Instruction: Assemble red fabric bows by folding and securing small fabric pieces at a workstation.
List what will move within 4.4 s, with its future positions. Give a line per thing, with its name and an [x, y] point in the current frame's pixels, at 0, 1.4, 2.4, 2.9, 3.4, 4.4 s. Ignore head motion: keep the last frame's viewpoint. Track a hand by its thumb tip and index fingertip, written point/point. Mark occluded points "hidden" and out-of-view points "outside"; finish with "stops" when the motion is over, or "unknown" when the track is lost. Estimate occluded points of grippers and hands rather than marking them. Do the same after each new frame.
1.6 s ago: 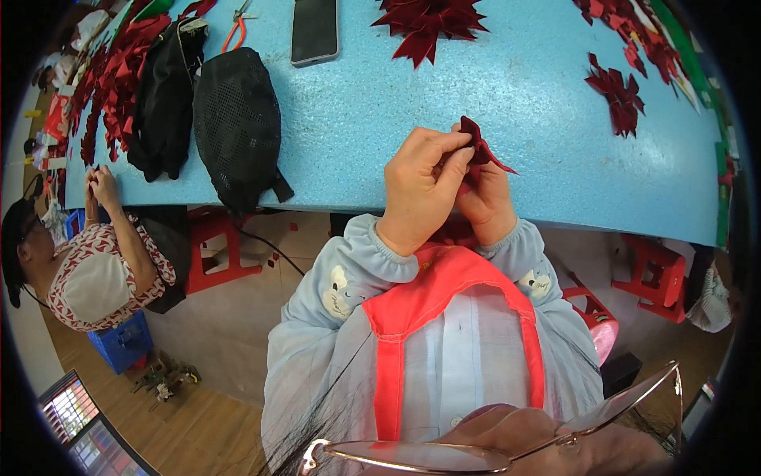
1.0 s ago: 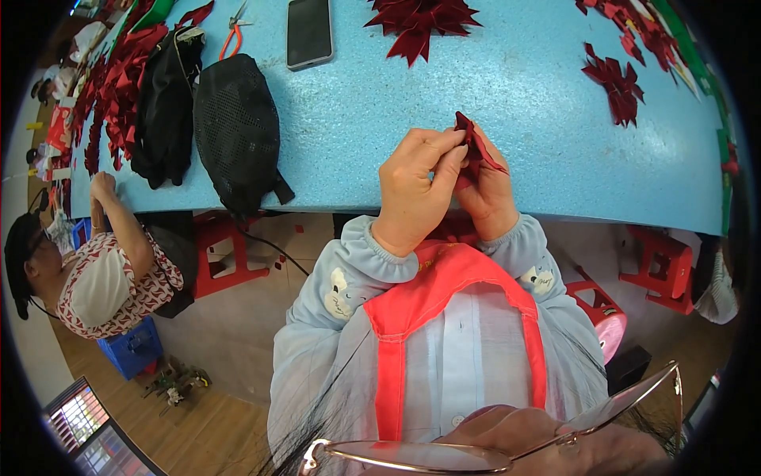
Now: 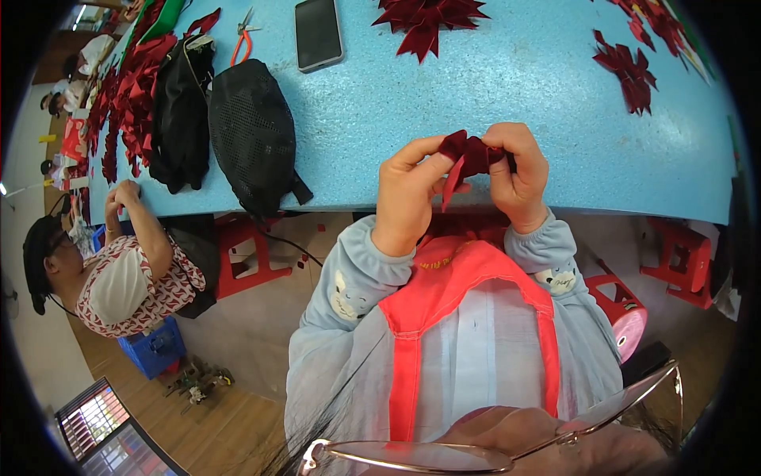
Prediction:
dark red velvet bow: [471, 155] [467, 124] [465, 137] [461, 144] [473, 149] [471, 148]
left hand: [438, 147]/[439, 129] [444, 116]/[457, 109] [442, 119]/[449, 116] [439, 120]/[449, 117] [443, 130]/[450, 125] [451, 131]/[456, 126]
right hand: [496, 144]/[493, 135] [499, 124]/[496, 110] [486, 134]/[485, 123] [481, 143]/[482, 135] [486, 143]/[498, 139] [490, 138]/[489, 130]

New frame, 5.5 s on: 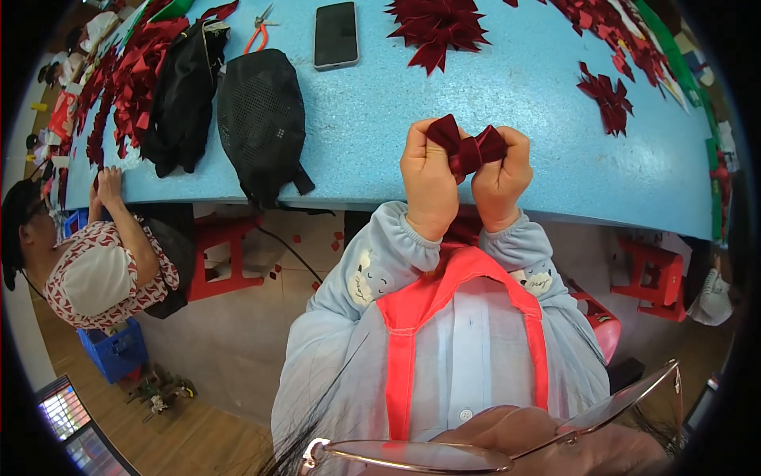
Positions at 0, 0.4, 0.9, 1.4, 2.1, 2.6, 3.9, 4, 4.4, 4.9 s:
dark red velvet bow: [468, 150] [469, 149] [487, 153] [493, 158] [484, 161] [489, 160] [508, 163] [507, 164] [514, 154] [521, 162]
left hand: [439, 128]/[451, 128] [445, 129]/[456, 126] [454, 127]/[466, 127] [466, 137]/[475, 135] [468, 136]/[476, 136] [465, 136]/[474, 130] [488, 142]/[493, 138] [492, 147]/[496, 144] [495, 168]/[505, 153] [486, 154]/[499, 158]
right hand: [491, 140]/[491, 132] [493, 140]/[487, 125] [507, 147]/[505, 142] [519, 153]/[519, 148] [502, 158]/[505, 150] [514, 159]/[511, 147] [526, 150]/[522, 152] [527, 152]/[522, 151] [532, 148]/[524, 150] [539, 156]/[527, 152]

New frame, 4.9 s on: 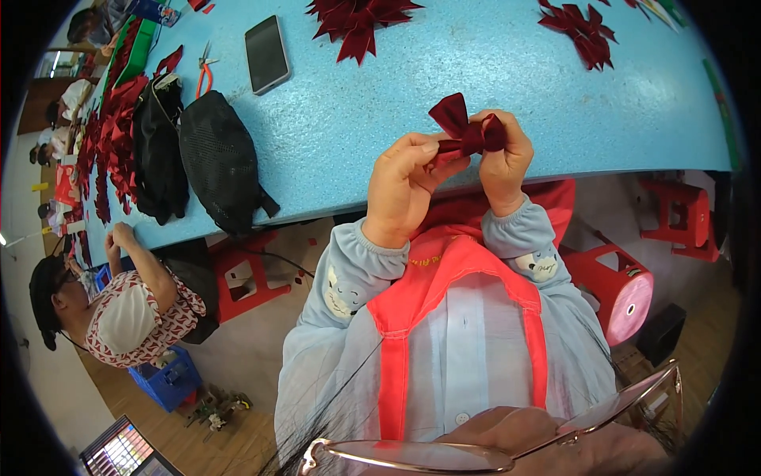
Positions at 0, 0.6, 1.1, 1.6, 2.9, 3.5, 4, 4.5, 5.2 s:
dark red velvet bow: [471, 133] [469, 129] [468, 124] [463, 132] [456, 149] [464, 145] [463, 157] [453, 154] [457, 142]
left hand: [427, 135]/[443, 136] [443, 138]/[450, 133] [450, 155]/[454, 136] [421, 126]/[431, 114] [441, 138]/[456, 130] [445, 131]/[451, 129] [442, 141]/[447, 137] [428, 136]/[436, 135] [427, 118]/[437, 117]
right hand: [491, 121]/[478, 119] [493, 115]/[477, 113] [495, 115]/[476, 113] [486, 116]/[466, 120] [486, 145]/[466, 130] [491, 140]/[493, 132] [481, 148]/[491, 143] [467, 135]/[471, 132] [481, 126]/[476, 125]

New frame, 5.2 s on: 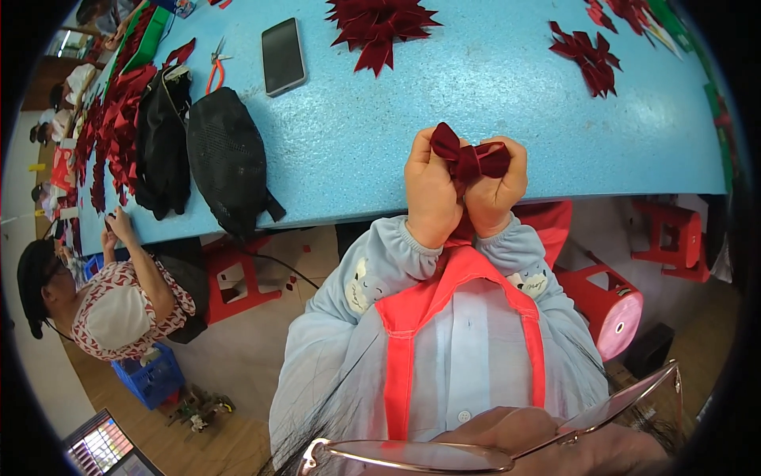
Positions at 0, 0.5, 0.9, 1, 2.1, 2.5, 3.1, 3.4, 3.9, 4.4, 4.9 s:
dark red velvet bow: [468, 159] [470, 170] [470, 194] [470, 194] [464, 159] [463, 157] [458, 148] [482, 172] [487, 169] [477, 157] [476, 151]
left hand: [440, 133]/[451, 133] [432, 143]/[444, 140] [433, 158]/[446, 153] [433, 161]/[446, 156] [433, 145]/[440, 141] [450, 146]/[462, 146] [435, 134]/[441, 134] [440, 150]/[453, 148] [467, 160]/[473, 142] [454, 152]/[450, 145] [462, 155]/[452, 148]
right hand: [492, 145]/[488, 144] [494, 161]/[499, 156] [489, 189]/[493, 186] [488, 185]/[489, 182] [484, 144]/[484, 137] [486, 146]/[479, 136] [485, 144]/[481, 130] [511, 164]/[515, 157] [508, 151]/[508, 143] [498, 143]/[498, 131] [494, 136]/[496, 126]

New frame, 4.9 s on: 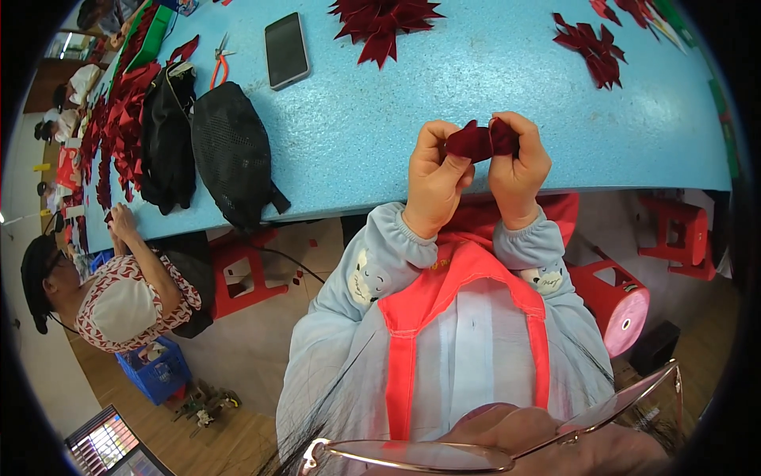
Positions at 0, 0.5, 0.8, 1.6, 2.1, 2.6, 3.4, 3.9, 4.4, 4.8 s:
dark red velvet bow: [482, 142] [475, 152] [480, 153] [476, 139] [466, 155] [465, 152] [453, 145] [456, 146] [464, 164] [468, 163]
left hand: [467, 145]/[457, 139] [466, 137]/[463, 133] [475, 135]/[482, 140] [452, 125]/[465, 129] [462, 134]/[471, 142] [453, 117]/[468, 139] [427, 111]/[450, 130] [409, 107]/[455, 133] [443, 128]/[462, 150] [458, 142]/[465, 160]
right hand: [499, 126]/[501, 116] [499, 136]/[492, 128] [498, 138]/[498, 129] [493, 122]/[495, 116] [475, 144]/[472, 135] [481, 132]/[473, 123] [473, 122]/[462, 118] [480, 125]/[467, 123] [486, 130]/[478, 126] [490, 134]/[486, 138]

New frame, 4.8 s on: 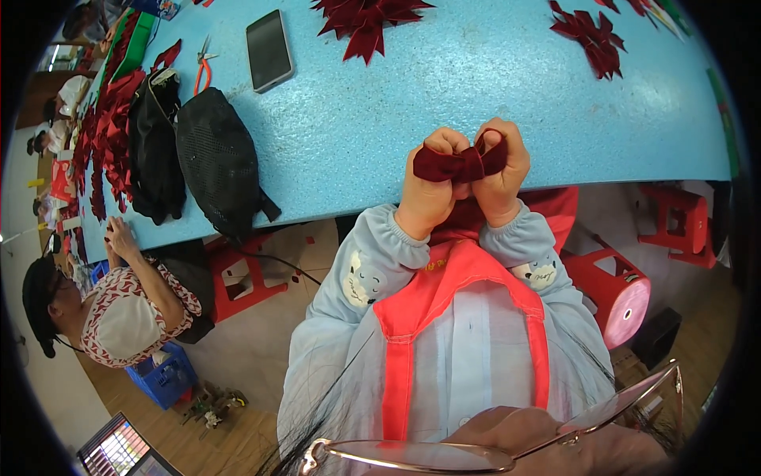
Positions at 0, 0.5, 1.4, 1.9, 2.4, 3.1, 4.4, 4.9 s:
dark red velvet bow: [463, 164] [457, 149] [442, 153] [449, 152] [462, 148] [453, 153] [466, 207] [451, 185]
left hand: [451, 143]/[459, 161] [444, 119]/[458, 144] [419, 116]/[442, 140] [421, 131]/[430, 134] [443, 132]/[459, 136] [448, 129]/[462, 149] [477, 203]/[467, 185] [444, 167]/[446, 167]
right hand: [486, 133]/[481, 137] [474, 122]/[467, 115] [457, 128]/[452, 126] [473, 138]/[472, 134] [480, 128]/[483, 122] [469, 130]/[478, 129] [483, 175]/[496, 164] [462, 173]/[471, 161]

